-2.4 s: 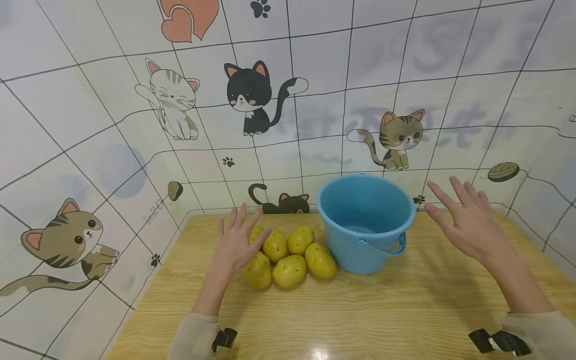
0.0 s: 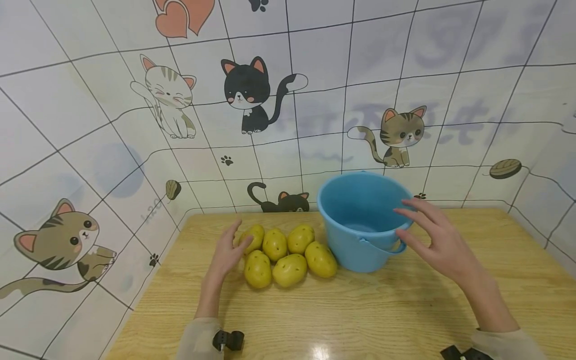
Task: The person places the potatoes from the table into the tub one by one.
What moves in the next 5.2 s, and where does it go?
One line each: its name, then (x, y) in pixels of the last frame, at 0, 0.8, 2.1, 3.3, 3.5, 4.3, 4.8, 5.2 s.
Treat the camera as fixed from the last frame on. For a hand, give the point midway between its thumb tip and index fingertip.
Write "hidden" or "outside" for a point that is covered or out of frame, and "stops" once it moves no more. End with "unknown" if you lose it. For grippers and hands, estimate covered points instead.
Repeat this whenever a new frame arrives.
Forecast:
yellow potato: (253, 238) (252, 238) (244, 231) (256, 206) (261, 203) (284, 203) (293, 200) (307, 199)
left hand: (249, 228) (254, 236) (243, 229) (253, 208) (258, 206) (280, 204) (289, 202) (303, 202)

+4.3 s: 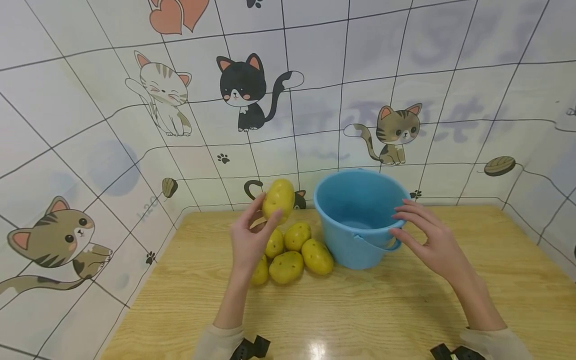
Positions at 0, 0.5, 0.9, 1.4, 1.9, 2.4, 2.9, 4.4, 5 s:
yellow potato: (279, 200) (288, 197) (302, 196) (320, 200) (336, 202) (363, 224) stops
left hand: (276, 202) (285, 199) (299, 199) (320, 203) (338, 204) (343, 208) (340, 212) (301, 217) (288, 219)

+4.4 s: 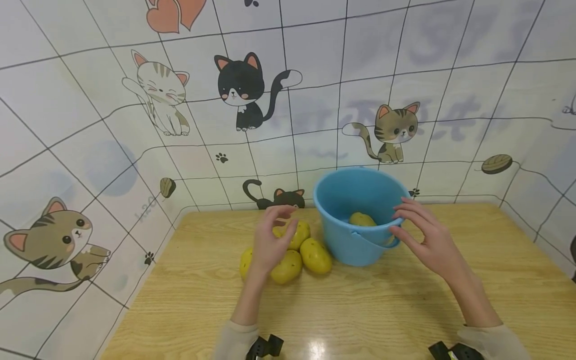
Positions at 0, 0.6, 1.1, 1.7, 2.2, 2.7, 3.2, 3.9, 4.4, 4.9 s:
yellow potato: (247, 264) (247, 264) (247, 264) (247, 264) (247, 264) (256, 271) (256, 270) (254, 266) (253, 259) (260, 247)
left hand: (300, 216) (287, 218) (278, 226) (273, 239) (267, 250) (265, 259) (264, 265) (263, 262) (262, 253) (267, 241)

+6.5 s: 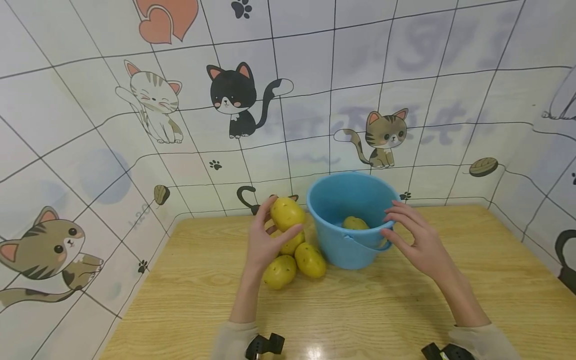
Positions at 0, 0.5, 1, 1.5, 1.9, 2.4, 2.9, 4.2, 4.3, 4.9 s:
yellow potato: (288, 215) (305, 209) (319, 207) (329, 205) (332, 215) hidden hidden hidden hidden hidden
left hand: (291, 211) (307, 205) (323, 205) (337, 202) (337, 205) (332, 208) (317, 213) (277, 217) (275, 219) (265, 228)

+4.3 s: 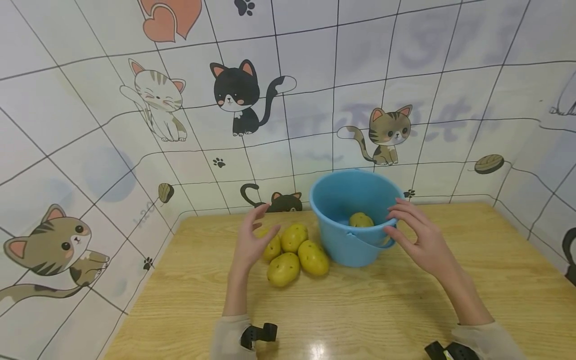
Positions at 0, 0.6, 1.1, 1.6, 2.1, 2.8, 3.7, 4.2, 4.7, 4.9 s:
yellow potato: (270, 245) (270, 245) (270, 245) (268, 243) (268, 242) (265, 236) (273, 221) (288, 215) (297, 210) (303, 208)
left hand: (278, 216) (268, 226) (268, 234) (272, 238) (273, 239) (270, 233) (279, 219) (292, 211) (301, 207) (307, 207)

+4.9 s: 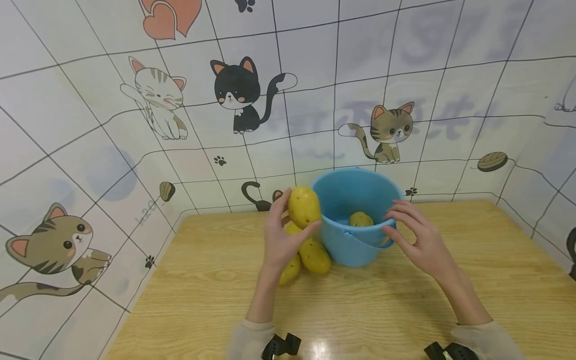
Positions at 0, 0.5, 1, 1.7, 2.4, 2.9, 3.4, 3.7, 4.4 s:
yellow potato: (304, 207) (317, 204) (330, 200) hidden hidden (336, 221) stops
left hand: (308, 206) (321, 202) (335, 196) (347, 199) (344, 207) (333, 211) (322, 218) (317, 221) (307, 228)

